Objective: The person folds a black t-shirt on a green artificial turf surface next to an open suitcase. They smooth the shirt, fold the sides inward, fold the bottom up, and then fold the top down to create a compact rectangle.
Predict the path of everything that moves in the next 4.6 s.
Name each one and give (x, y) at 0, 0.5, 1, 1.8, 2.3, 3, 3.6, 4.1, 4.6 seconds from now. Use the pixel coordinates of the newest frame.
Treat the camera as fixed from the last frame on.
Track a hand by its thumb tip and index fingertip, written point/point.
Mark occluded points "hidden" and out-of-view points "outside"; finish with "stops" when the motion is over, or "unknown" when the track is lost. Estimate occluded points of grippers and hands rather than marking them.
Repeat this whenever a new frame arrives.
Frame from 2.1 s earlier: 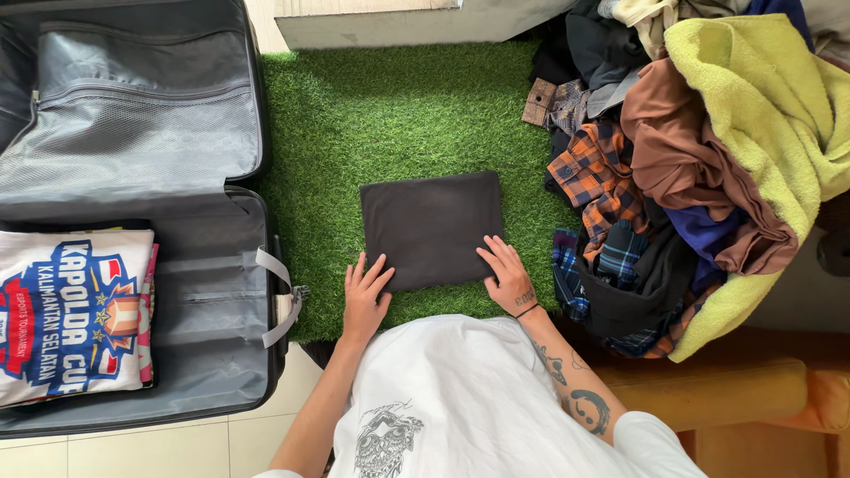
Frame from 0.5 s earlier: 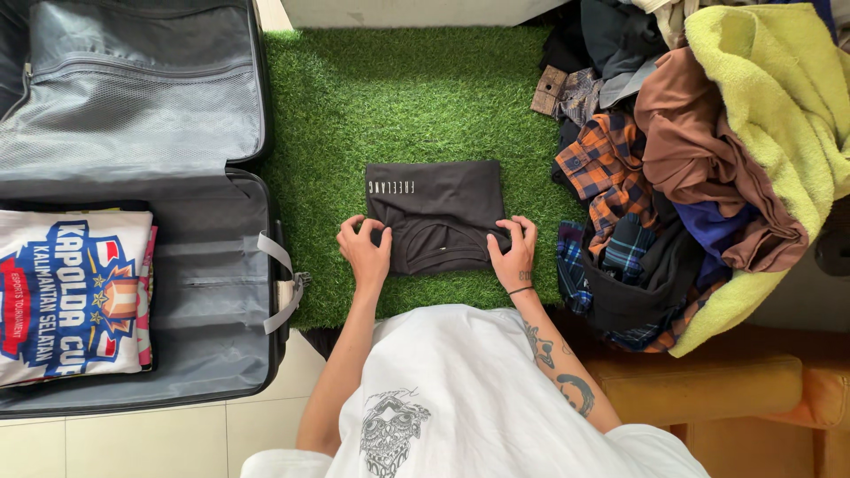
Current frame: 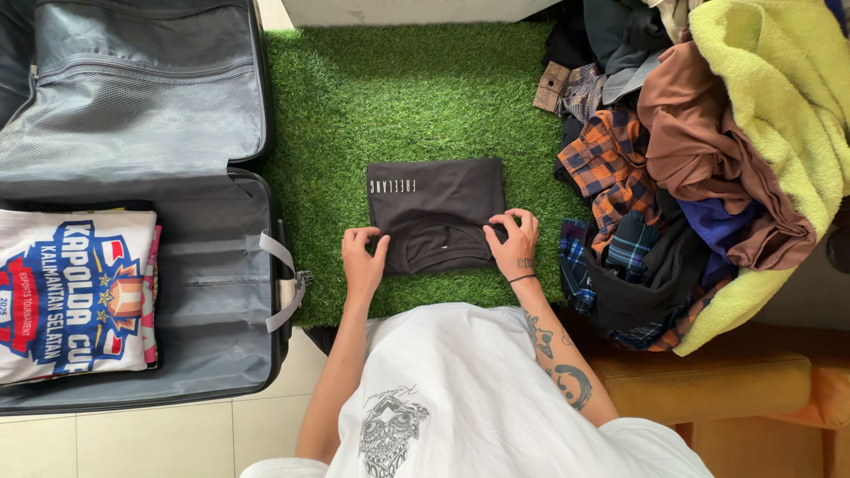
left hand: (386, 239)/(377, 236) (400, 249)/(382, 235) (387, 261)/(385, 250) (377, 246)/(373, 248) (377, 248)/(374, 251) (381, 259)/(376, 249) (383, 248)/(374, 246) (379, 232)/(372, 231) (376, 209)/(370, 213)
right hand: (486, 229)/(493, 225) (478, 236)/(489, 225) (484, 245)/(488, 243) (500, 233)/(508, 235) (504, 246)/(507, 240) (502, 250)/(507, 244) (506, 234)/(511, 233) (505, 221)/(508, 222) (499, 205)/(506, 206)

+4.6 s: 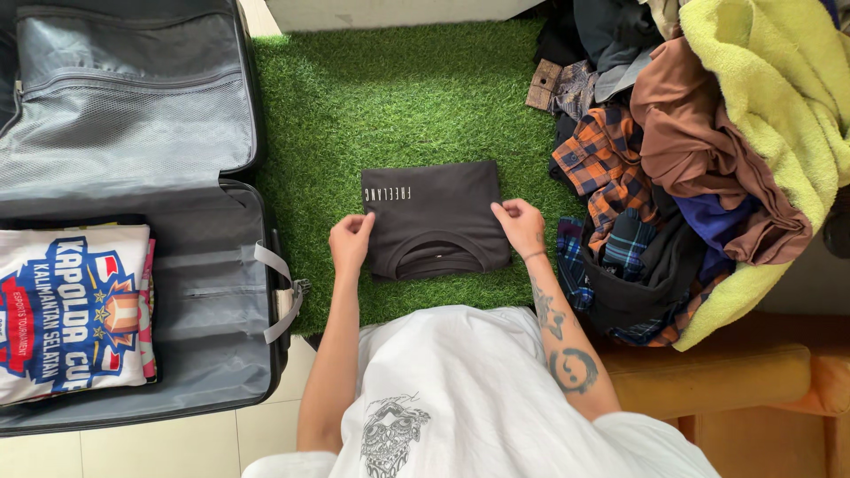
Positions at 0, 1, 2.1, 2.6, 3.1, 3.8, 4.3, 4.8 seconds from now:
left hand: (371, 217)/(366, 220) (369, 180)/(366, 183) (376, 265)/(370, 256) (375, 268)/(366, 258) (376, 240)/(363, 222) (413, 227)/(385, 194) (408, 235)/(384, 202) (412, 249)/(380, 216)
right hand: (496, 208)/(503, 209) (487, 161)/(494, 162) (496, 247)/(502, 244) (496, 254)/(502, 243) (503, 218)/(521, 201) (461, 212)/(488, 176) (397, 229)/(399, 190) (371, 209)/(372, 165)

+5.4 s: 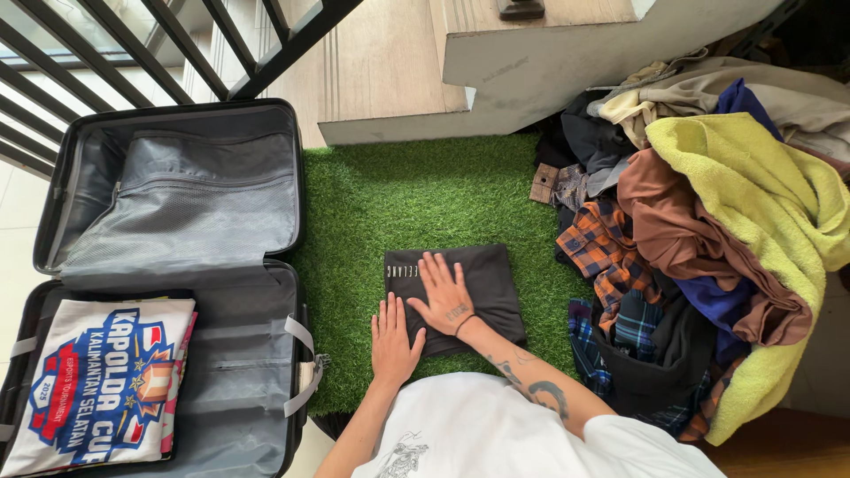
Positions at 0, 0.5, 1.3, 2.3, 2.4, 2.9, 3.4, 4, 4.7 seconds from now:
black folded t-shirt: (453, 299) (452, 299) (451, 300) (440, 288) stops
left hand: (423, 329)/(397, 298) (422, 330)/(396, 300) (407, 340)/(384, 318) (371, 280)/(378, 267) (376, 293)/(380, 284) (387, 326)/(373, 317) (390, 330)/(375, 321) (434, 273)/(425, 245) (412, 280)/(384, 253)
right hand: (410, 298)/(422, 259) (485, 272)/(501, 242) (498, 325)/(523, 298) (538, 271)/(515, 268) (528, 285)/(514, 281) (493, 313)/(507, 312) (504, 314)/(518, 308) (437, 274)/(440, 248) (450, 272)/(470, 240)

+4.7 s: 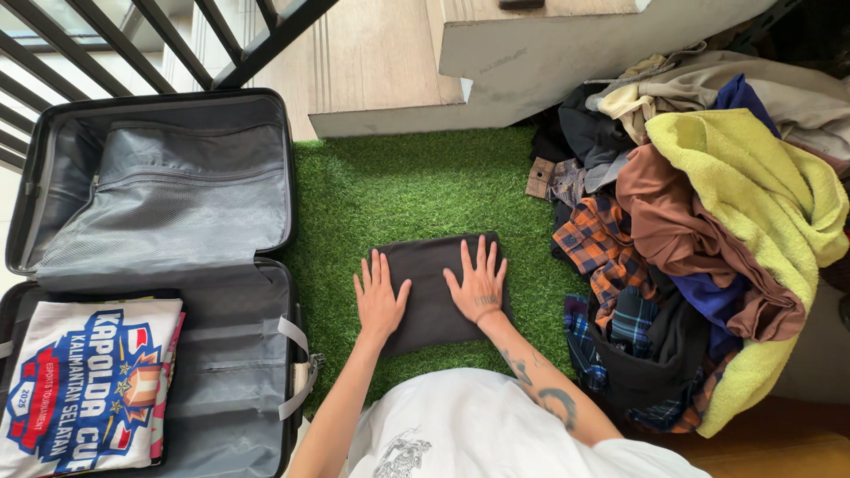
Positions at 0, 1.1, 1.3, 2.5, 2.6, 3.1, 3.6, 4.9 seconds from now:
left hand: (408, 282)/(379, 254) (388, 338)/(370, 314) (389, 339)/(371, 313) (419, 273)/(406, 246) (419, 272)/(405, 245) (479, 282)/(465, 250) (444, 330)/(433, 297) (396, 334)/(380, 308)
right hand: (446, 273)/(466, 241) (373, 302)/(379, 261) (379, 345)/(376, 301) (441, 280)/(456, 241) (455, 271)/(473, 235) (459, 331)/(481, 291) (469, 331)/(495, 295) (399, 311)/(412, 268)

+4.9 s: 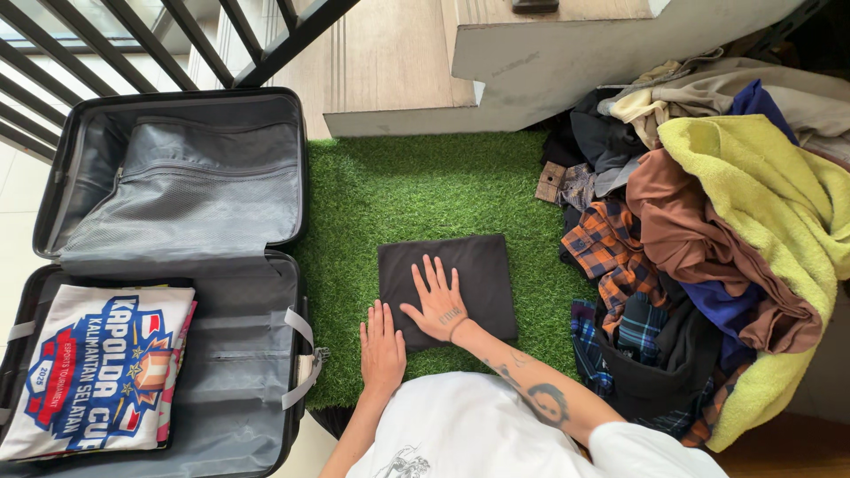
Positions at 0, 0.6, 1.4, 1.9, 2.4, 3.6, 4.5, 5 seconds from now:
left hand: (400, 332)/(385, 305) (399, 333)/(383, 304) (396, 332)/(383, 305) (399, 334)/(384, 305) (401, 336)/(385, 306) (433, 317)/(415, 286) (427, 334)/(399, 297) (434, 344)/(395, 299)
right hand: (403, 309)/(417, 266) (396, 309)/(402, 275) (397, 325)/(404, 285) (384, 282)/(391, 243) (380, 260)/(388, 225) (461, 306)/(488, 271) (472, 320)/(489, 283) (448, 336)/(479, 289)

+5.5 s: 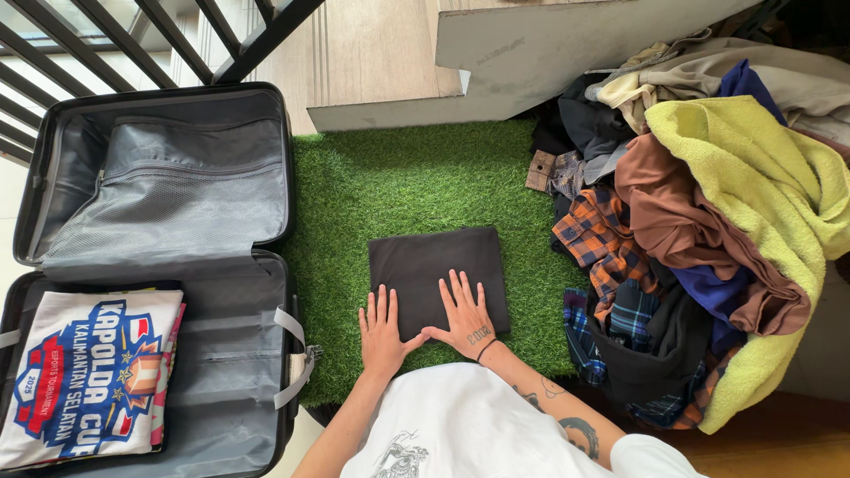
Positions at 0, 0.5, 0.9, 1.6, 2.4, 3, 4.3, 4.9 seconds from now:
left hand: (428, 334)/(390, 290) (426, 335)/(390, 291) (428, 333)/(393, 287) (437, 325)/(426, 293) (422, 271)/(398, 242) (409, 242)/(400, 221) (378, 236)/(375, 235) (378, 236)/(372, 233)
right hand: (423, 333)/(444, 280) (432, 336)/(441, 285) (431, 336)/(437, 287) (446, 322)/(449, 288) (447, 267)/(460, 234) (453, 236)/(462, 211) (492, 223)/(493, 223) (492, 226)/(496, 224)

